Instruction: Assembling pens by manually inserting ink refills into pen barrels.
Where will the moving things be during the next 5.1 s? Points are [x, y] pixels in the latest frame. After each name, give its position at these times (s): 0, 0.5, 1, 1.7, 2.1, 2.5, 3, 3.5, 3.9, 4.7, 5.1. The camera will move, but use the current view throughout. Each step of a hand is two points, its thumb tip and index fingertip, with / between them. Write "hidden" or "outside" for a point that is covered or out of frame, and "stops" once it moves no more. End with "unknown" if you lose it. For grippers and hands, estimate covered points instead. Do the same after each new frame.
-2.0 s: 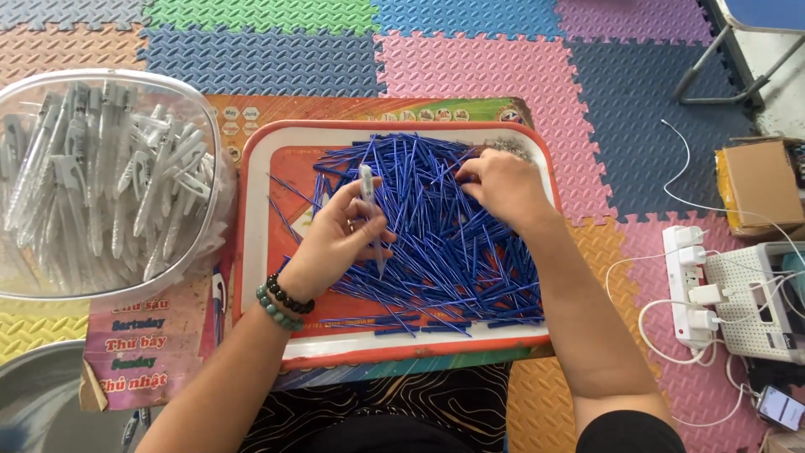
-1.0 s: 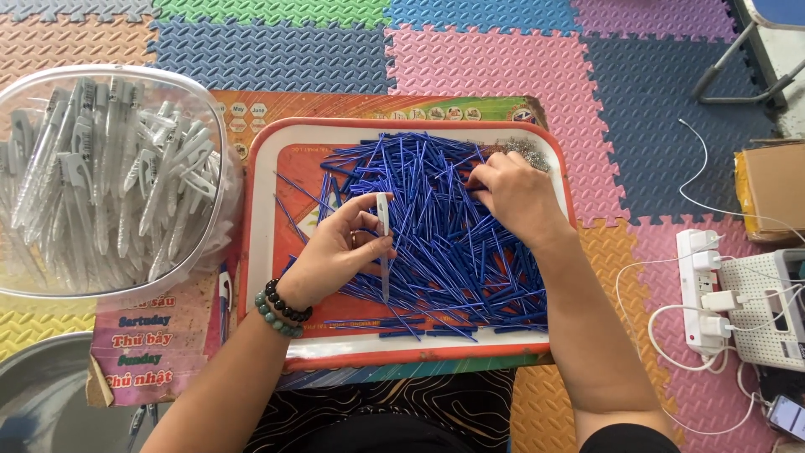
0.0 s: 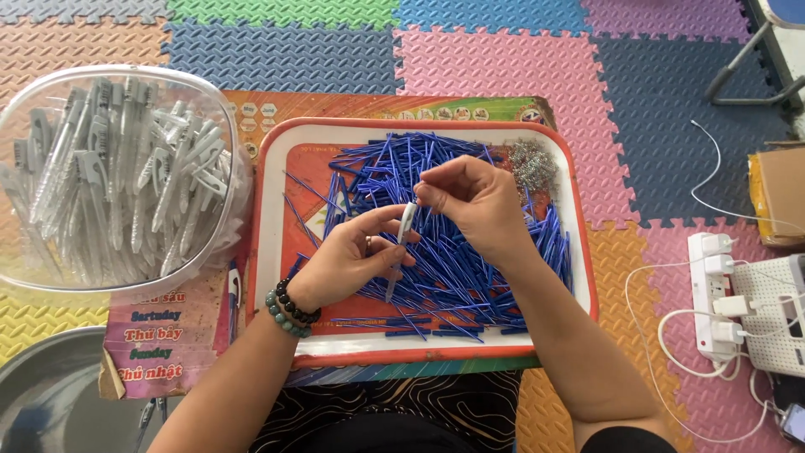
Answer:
clear pen barrel with grey clip: [399, 249] [400, 250] [387, 240] [399, 263] [401, 266] [399, 257] [387, 243] [387, 244] [401, 261] [390, 245] [395, 252]
thin blue ink refill: hidden hidden hidden [476, 183] [455, 194] [422, 210] hidden hidden hidden hidden hidden
blue pen plunger: hidden hidden hidden hidden hidden hidden hidden [425, 215] [438, 202] [439, 208] [430, 204]
left hand: [399, 252]/[409, 205] [398, 255]/[412, 209] [388, 242]/[388, 178] [397, 269]/[417, 216] [398, 272]/[420, 220] [396, 260]/[413, 213] [389, 242]/[393, 190] [389, 244]/[392, 196] [400, 266]/[413, 220] [392, 249]/[400, 198] [396, 252]/[402, 207]
right hand: [419, 192]/[426, 179] [423, 201]/[429, 191] [444, 183]/[456, 191] [524, 140]/[516, 148] [493, 153]/[485, 159] [431, 192]/[423, 192] [433, 220]/[424, 224] [431, 205]/[428, 196] [456, 177]/[456, 172] [439, 203]/[433, 186] [418, 214]/[423, 191]

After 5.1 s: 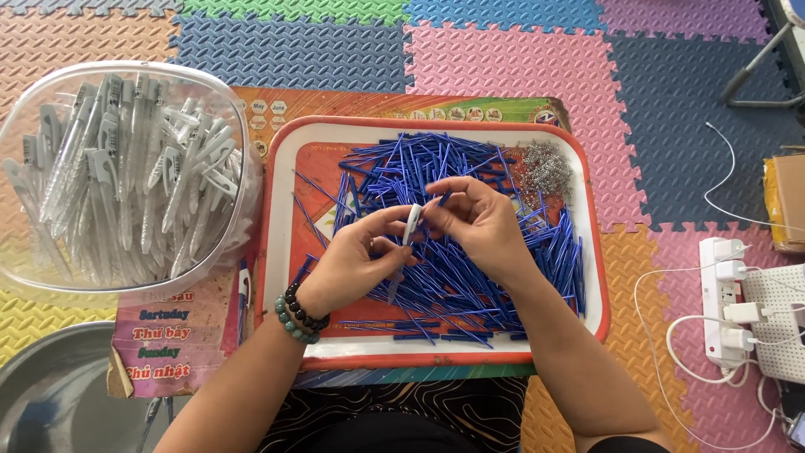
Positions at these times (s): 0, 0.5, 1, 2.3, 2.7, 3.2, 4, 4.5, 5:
clear pen barrel with grey clip: [404, 250] [406, 254] [420, 266] [411, 252] [411, 250] [412, 239] [411, 238] [250, 318] [227, 355]
left hand: [405, 251]/[412, 206] [405, 252]/[411, 209] [415, 258]/[425, 212] [411, 250]/[425, 213] [412, 248]/[425, 210] [408, 243]/[422, 208] [406, 242]/[421, 208] [260, 301]/[258, 253] [219, 318]/[203, 291]
right hand: [428, 213]/[433, 189] [448, 186]/[452, 170] [454, 185]/[456, 167] [451, 184]/[451, 173] [451, 188]/[445, 184] [441, 199]/[442, 199] [444, 197]/[441, 202] [510, 161]/[513, 153] [529, 177]/[532, 180]

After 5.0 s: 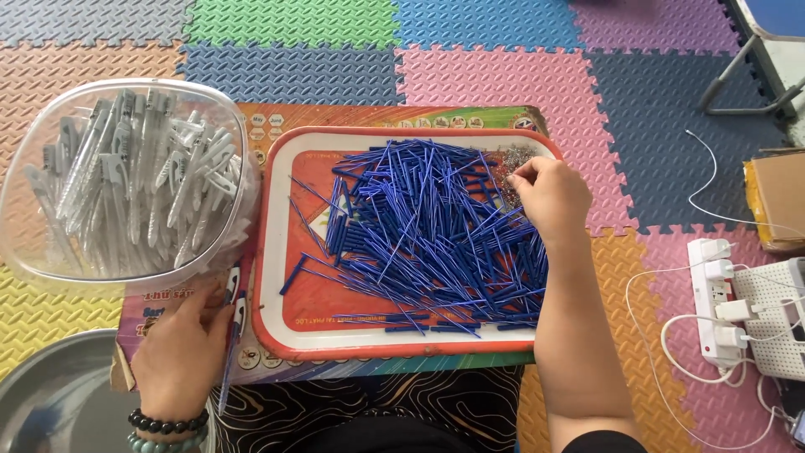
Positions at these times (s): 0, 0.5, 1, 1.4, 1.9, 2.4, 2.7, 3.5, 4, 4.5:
clear pen barrel with grey clip: [233, 346] [240, 341] [248, 335] [256, 329] stops
clear pen barrel with grey clip: hidden hidden hidden hidden [201, 182] [430, 214] [431, 223] [424, 221] [411, 215] [426, 226]
left hand: [227, 315]/[212, 289] [283, 274]/[271, 244] [330, 214]/[335, 205] [238, 180]/[241, 159] [200, 213]/[193, 175] [420, 239]/[430, 199] [424, 243]/[434, 204] [414, 237]/[426, 202] [404, 234]/[411, 200] [413, 244]/[427, 210]
right hand: [518, 179]/[521, 181] [508, 199]/[515, 197] [510, 187]/[511, 184] [513, 173]/[512, 159] [510, 173]/[508, 154] [471, 174]/[482, 160] [467, 179]/[478, 168] [463, 177]/[459, 172] [466, 167]/[469, 163] [536, 140]/[543, 130]

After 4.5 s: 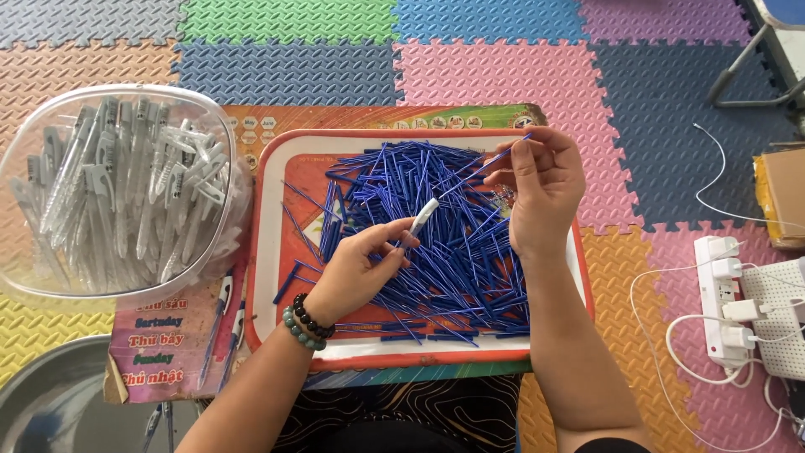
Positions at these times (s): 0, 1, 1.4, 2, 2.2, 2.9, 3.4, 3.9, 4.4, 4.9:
clear pen barrel with grey clip: [411, 234] [399, 224] [388, 223] [412, 241] stops
left hand: [398, 253]/[413, 217] [390, 243]/[397, 204] [383, 240]/[381, 192] [397, 261]/[413, 220] [399, 261]/[415, 220] [399, 261]/[415, 219] [398, 258]/[414, 216] stops
right hand: [523, 145]/[531, 134] [456, 192]/[454, 193] [442, 195]/[447, 192] [462, 171]/[466, 164] [458, 174]/[462, 162] [453, 179]/[458, 171] [450, 182]/[452, 182] [453, 183]/[450, 182] [442, 191]/[441, 193] [439, 193]/[442, 199]

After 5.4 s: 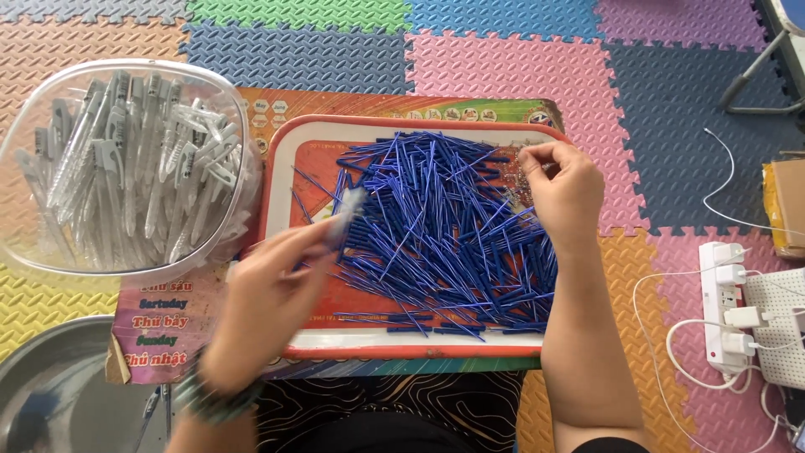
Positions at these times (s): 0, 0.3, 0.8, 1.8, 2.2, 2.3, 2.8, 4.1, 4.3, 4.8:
clear pen barrel with grey clip: [335, 233] [211, 314] [214, 323] stops
clear pen barrel with grey clip: hidden hidden hidden [290, 167] [464, 173] [468, 172] [460, 177] [433, 218] [432, 220] [416, 215]
left hand: [324, 264]/[331, 220] [195, 335]/[192, 302] [181, 282]/[170, 275] [304, 178]/[303, 158] [489, 184]/[475, 171] [490, 184]/[479, 174] [475, 191]/[475, 178] [425, 215]/[442, 199] [425, 216]/[441, 200] [410, 206]/[428, 187]
right hand: [520, 159]/[523, 157] [504, 189]/[505, 180] [513, 165]/[517, 166] [512, 162]/[517, 166] [494, 164]/[500, 167] [493, 164]/[500, 167] [485, 170]/[487, 181] [455, 188]/[467, 179] [451, 192]/[461, 185] [449, 188]/[448, 181]

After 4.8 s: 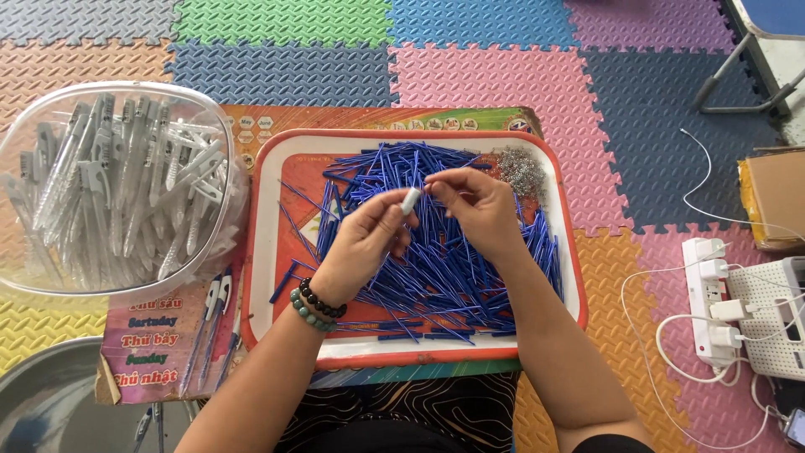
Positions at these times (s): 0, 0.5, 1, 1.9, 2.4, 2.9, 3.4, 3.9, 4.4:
clear pen barrel with grey clip: [401, 216] [389, 227] [403, 245] [409, 254] [395, 238] [393, 232] [409, 257] [410, 238] [410, 234]
thin blue ink refill: hidden hidden [460, 172] [430, 204] hidden hidden hidden hidden hidden
left hand: [394, 207]/[412, 188] [379, 201]/[380, 164] [401, 221]/[412, 189] [410, 235]/[425, 204] [387, 212]/[396, 176] [384, 208]/[392, 173] [412, 236]/[426, 213] [406, 229]/[422, 210] [403, 225]/[418, 208]
right hand: [433, 189]/[431, 183] [429, 209]/[425, 182] [459, 175]/[491, 123] [438, 196]/[434, 178] [440, 224]/[452, 225] [446, 188]/[449, 185] [451, 181]/[463, 166] [452, 181]/[455, 171] [446, 187]/[450, 178]

